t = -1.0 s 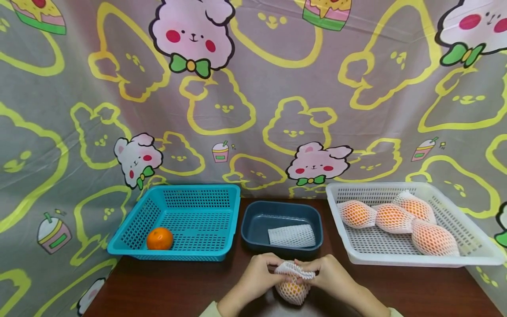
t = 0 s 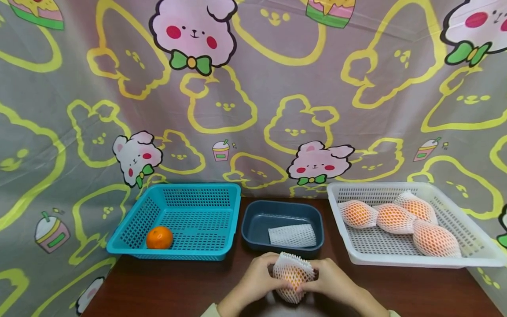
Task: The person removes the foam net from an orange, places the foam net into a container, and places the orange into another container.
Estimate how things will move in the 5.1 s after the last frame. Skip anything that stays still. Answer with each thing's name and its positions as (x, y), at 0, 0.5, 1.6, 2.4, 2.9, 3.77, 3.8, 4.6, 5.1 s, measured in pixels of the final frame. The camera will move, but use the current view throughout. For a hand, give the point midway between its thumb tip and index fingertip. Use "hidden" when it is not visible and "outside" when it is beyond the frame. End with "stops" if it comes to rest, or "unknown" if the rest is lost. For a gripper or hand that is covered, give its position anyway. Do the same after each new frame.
white foam net: (292, 275) (292, 275) (293, 270) (293, 261) (294, 253) (284, 214) (285, 215) (284, 230) (283, 231)
right hand: (297, 284) (297, 281) (298, 279) (297, 273) (296, 255) (299, 217) (299, 216) (290, 234) (291, 235)

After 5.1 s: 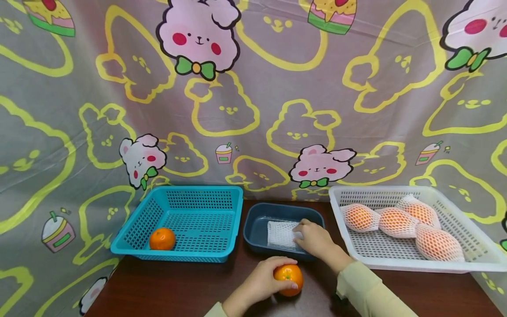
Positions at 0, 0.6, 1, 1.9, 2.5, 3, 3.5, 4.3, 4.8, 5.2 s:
orange: (288, 280) (290, 281) (281, 274) (232, 236) (201, 227) (196, 234) (192, 239) stops
left hand: (298, 274) (298, 279) (289, 269) (239, 230) (206, 221) (201, 231) (194, 238) (194, 236) (192, 235) (193, 229)
right hand: (293, 237) (290, 233) (282, 235) (252, 235) (236, 237) stops

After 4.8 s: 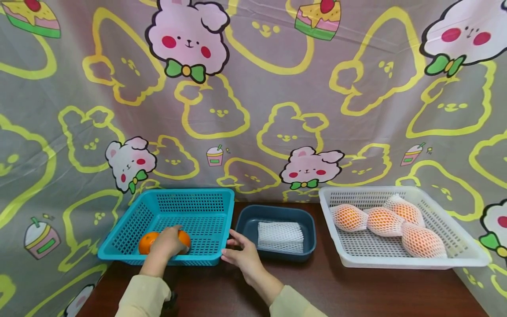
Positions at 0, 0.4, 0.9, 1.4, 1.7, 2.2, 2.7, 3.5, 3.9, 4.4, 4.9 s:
white foam net: (351, 218) (351, 218) (351, 218) (351, 218) (351, 218) (351, 218) (351, 218) (340, 218) (340, 221) (341, 224) (342, 225)
left hand: (183, 238) (184, 233) (192, 223) (207, 215) (221, 216) (250, 219) (282, 229) (327, 245) (334, 243) stops
right hand: (225, 241) (225, 241) (234, 238) (263, 229) (280, 221) (319, 204) (340, 204) (341, 216) (345, 220) (344, 224) (344, 226)

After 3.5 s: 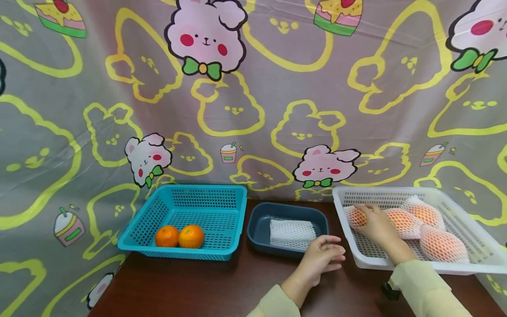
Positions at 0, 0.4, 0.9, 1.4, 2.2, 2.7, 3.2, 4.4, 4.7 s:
orange: (360, 217) (359, 221) (362, 225) (363, 226) (363, 216) (360, 215) (343, 226) (298, 269) (296, 278)
white foam net: (356, 217) (356, 221) (357, 224) (358, 225) (359, 215) (357, 214) (341, 224) (299, 270) (297, 279)
left hand: (342, 245) (349, 243) (349, 245) (351, 246) (350, 245) (345, 244) (322, 237) (294, 260) (292, 268)
right hand: (355, 216) (359, 220) (359, 225) (358, 227) (361, 214) (357, 214) (338, 224) (300, 266) (298, 271)

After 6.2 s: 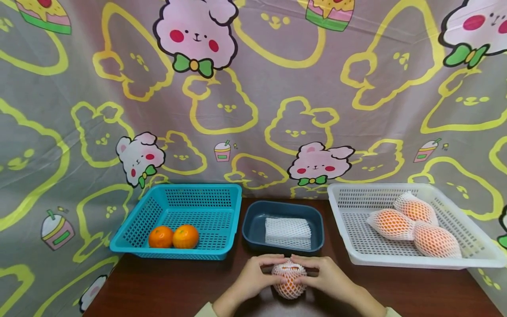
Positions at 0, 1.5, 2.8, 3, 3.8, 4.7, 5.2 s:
white foam net: (289, 279) (289, 282) (288, 284) (287, 284) (288, 282) (285, 278) (283, 270)
left hand: (287, 269) (290, 275) (290, 283) (288, 280) (283, 274) stops
right hand: (293, 271) (293, 273) (291, 282) (292, 283) (289, 277) (287, 275) (284, 277)

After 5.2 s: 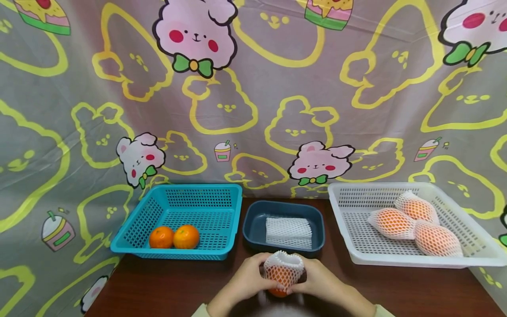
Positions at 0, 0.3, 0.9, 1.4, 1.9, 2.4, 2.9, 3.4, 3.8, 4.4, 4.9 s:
orange: (280, 281) (278, 282) (275, 284) (275, 284) (274, 284) (274, 283) (274, 283) (274, 283) (273, 283) (267, 273) (249, 253)
white foam net: (284, 269) (281, 268) (280, 263) (282, 247) (281, 231) (279, 210) (278, 221) (278, 222) (278, 221) (277, 218) (273, 219)
left hand: (282, 273) (278, 273) (281, 278) (281, 278) (281, 281) (279, 280) (279, 280) (279, 280) (278, 279) (272, 269) (251, 247)
right hand: (285, 277) (284, 277) (286, 270) (291, 251) (295, 225) (290, 208) (287, 226) (285, 228) (286, 226) (284, 221) (274, 222)

